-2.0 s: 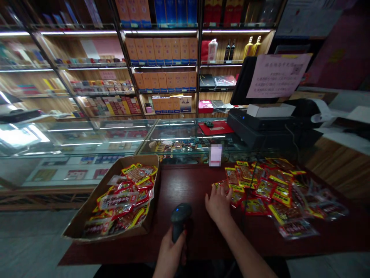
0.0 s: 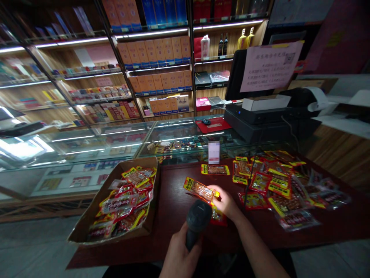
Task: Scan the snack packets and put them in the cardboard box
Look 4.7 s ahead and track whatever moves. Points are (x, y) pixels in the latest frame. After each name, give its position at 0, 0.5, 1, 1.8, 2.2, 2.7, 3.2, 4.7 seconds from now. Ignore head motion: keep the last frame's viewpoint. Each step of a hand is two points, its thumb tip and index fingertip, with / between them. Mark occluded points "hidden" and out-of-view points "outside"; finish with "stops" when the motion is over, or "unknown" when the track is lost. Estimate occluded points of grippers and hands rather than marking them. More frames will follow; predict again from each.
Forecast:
black handheld barcode scanner: (198, 220) (179, 221) (177, 220) (180, 221) (188, 225) (187, 217) (187, 214) (178, 219)
long yellow-ended snack packet: (201, 191) (183, 184) (132, 179) (132, 179) (132, 179) (132, 179) (132, 179) hidden
small red snack packet: (218, 217) (218, 217) (218, 217) (204, 195) (204, 192) (204, 193) (204, 195) (140, 184)
long yellow-ended snack packet: (216, 169) (216, 169) (216, 169) (216, 169) (216, 169) (216, 169) (216, 169) (203, 186)
left hand: (203, 240)/(202, 234) (186, 230)/(185, 231) (184, 231)/(183, 230) (188, 230)/(186, 231) (193, 240)/(190, 232) (195, 233)/(192, 234) (195, 230)/(191, 232) (186, 229)/(184, 230)
right hand: (212, 198)/(207, 188) (193, 192)/(190, 180) (181, 190)/(177, 180) (207, 196)/(208, 185) (208, 192)/(211, 180) (206, 195)/(209, 179) (205, 196)/(208, 180) (210, 193)/(211, 181)

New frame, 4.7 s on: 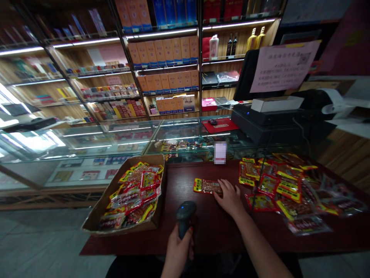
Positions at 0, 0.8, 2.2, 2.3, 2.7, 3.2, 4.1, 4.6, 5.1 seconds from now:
black handheld barcode scanner: (185, 216) (202, 212) (182, 228) (181, 231) (180, 218) (184, 217) (194, 220) (206, 215) (185, 215)
long yellow-ended snack packet: hidden hidden hidden hidden (245, 170) (245, 171) (213, 188) (211, 190) (190, 181)
clear snack packet with red and white label: (126, 199) (126, 199) (133, 179) (130, 182) (118, 196) (118, 196) hidden hidden hidden
left hand: (193, 226)/(190, 227) (209, 228)/(207, 228) (193, 227)/(191, 222) (193, 228)/(192, 223) (191, 227)/(188, 226) (192, 227)/(189, 226) (201, 233)/(197, 231) (212, 229)/(210, 228) (193, 223)/(192, 226)
right hand: (216, 193)/(218, 181) (221, 192)/(217, 178) (139, 183)/(142, 174) unknown

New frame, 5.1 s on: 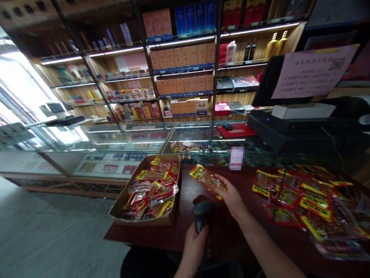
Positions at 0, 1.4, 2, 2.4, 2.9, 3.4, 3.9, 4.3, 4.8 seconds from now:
black handheld barcode scanner: (201, 214) (204, 215) (212, 215) (211, 213) (197, 219) (197, 221) (199, 217) stops
long yellow-ended snack packet: (208, 181) (154, 173) (154, 173) (154, 173) hidden hidden hidden hidden hidden
long yellow-ended snack packet: (263, 183) (227, 193) (230, 192) (232, 190) (165, 169) hidden hidden hidden hidden
small red snack packet: (282, 215) (282, 215) (282, 215) (282, 215) (282, 215) (282, 215) (282, 215) (272, 218) (234, 209)
left hand: (210, 223)/(207, 226) (213, 224)/(209, 225) (219, 231)/(216, 231) (218, 229)/(214, 230) (205, 227)/(203, 226) (205, 228)/(203, 226) (207, 226)/(204, 228) (208, 226)/(204, 227) (210, 228)/(205, 230)
right hand: (214, 187)/(215, 176) (234, 199)/(236, 189) (236, 200)/(234, 189) (235, 199)/(236, 187) (168, 171)/(171, 160) unknown

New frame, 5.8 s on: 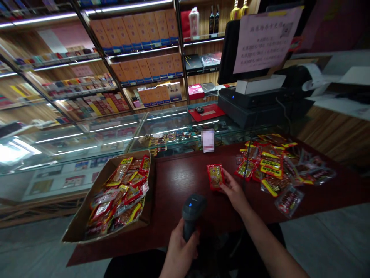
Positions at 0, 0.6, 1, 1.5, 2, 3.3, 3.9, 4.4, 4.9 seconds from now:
black handheld barcode scanner: (193, 213) (202, 210) (192, 210) (178, 215) (180, 210) (182, 208) (184, 204) (181, 207) (180, 202)
small red snack packet: (215, 176) (218, 171) (213, 176) (131, 171) hidden hidden hidden hidden hidden
small red snack packet: (246, 169) (246, 169) (246, 169) (246, 169) (246, 167) (201, 176) (203, 179) (202, 181) (199, 177)
left hand: (200, 229)/(198, 227) (210, 227)/(207, 223) (198, 222)/(196, 220) (187, 217)/(186, 216) (187, 216)/(186, 216) (188, 218)/(186, 219) (194, 213)/(191, 210) (191, 216)/(189, 212) (188, 209)/(187, 209)
right hand: (220, 182)/(220, 172) (222, 178)/(220, 173) (215, 180)/(215, 175) (134, 175)/(133, 167) (228, 169)/(241, 161) (203, 183)/(204, 163) (205, 180)/(204, 170) (204, 182)/(202, 172) (197, 175)/(197, 165)

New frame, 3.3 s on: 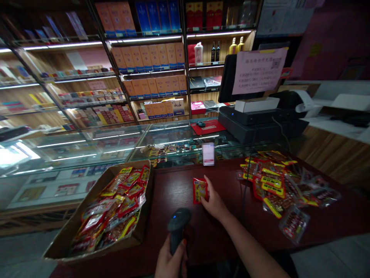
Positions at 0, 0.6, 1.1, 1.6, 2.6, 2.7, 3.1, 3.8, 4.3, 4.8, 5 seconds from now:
black handheld barcode scanner: (178, 225) (181, 220) (178, 223) (177, 218) (172, 215) (172, 216) (179, 224) (192, 230) (190, 230) (172, 236) (175, 231)
small red snack packet: (201, 190) (202, 193) (201, 196) (198, 191) (135, 178) (135, 178) (135, 178) (135, 178) (135, 178) hidden hidden
clear snack packet with dark red label: hidden hidden hidden hidden (236, 183) (227, 186) (211, 190) (199, 201) (199, 201) (131, 193) (121, 204)
left hand: (185, 237)/(183, 239) (191, 231)/(188, 228) (188, 234)/(186, 230) (185, 226)/(183, 226) (182, 225)/(181, 228) (182, 225)/(180, 227) (187, 237)/(185, 237) (200, 252)/(196, 245) (197, 249)/(194, 249) (181, 240)/(180, 242) (181, 240)/(181, 241)
right hand: (202, 198)/(204, 176) (204, 195)/(203, 184) (203, 197)/(201, 186) (196, 188)/(197, 178) (213, 191)/(225, 182) (203, 199)/(211, 188) (222, 194)/(215, 181) (205, 210)/(201, 195) (205, 209)/(203, 194) (134, 206)/(137, 183) (165, 192)/(167, 176)

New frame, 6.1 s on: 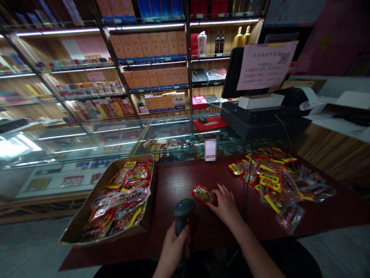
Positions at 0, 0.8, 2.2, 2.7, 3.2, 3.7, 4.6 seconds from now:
black handheld barcode scanner: (183, 214) (198, 216) (173, 221) (175, 221) (187, 219) (193, 218) (176, 222)
small red snack packet: (203, 194) (214, 183) (126, 185) (126, 185) (126, 185) (126, 185) hidden
long yellow-ended snack packet: hidden hidden hidden (217, 179) (205, 188) (207, 189) (149, 177)
left hand: (191, 223)/(189, 222) (208, 234)/(203, 236) (180, 228)/(180, 230) (182, 227)/(181, 228) (194, 232)/(192, 230) (201, 233)/(198, 236) (181, 228)/(182, 229)
right hand: (211, 201)/(213, 192) (211, 194)/(212, 189) (184, 169)/(184, 164) (198, 191)/(205, 183) (210, 188)/(216, 172) (214, 189)/(218, 184) (159, 178)/(163, 172)

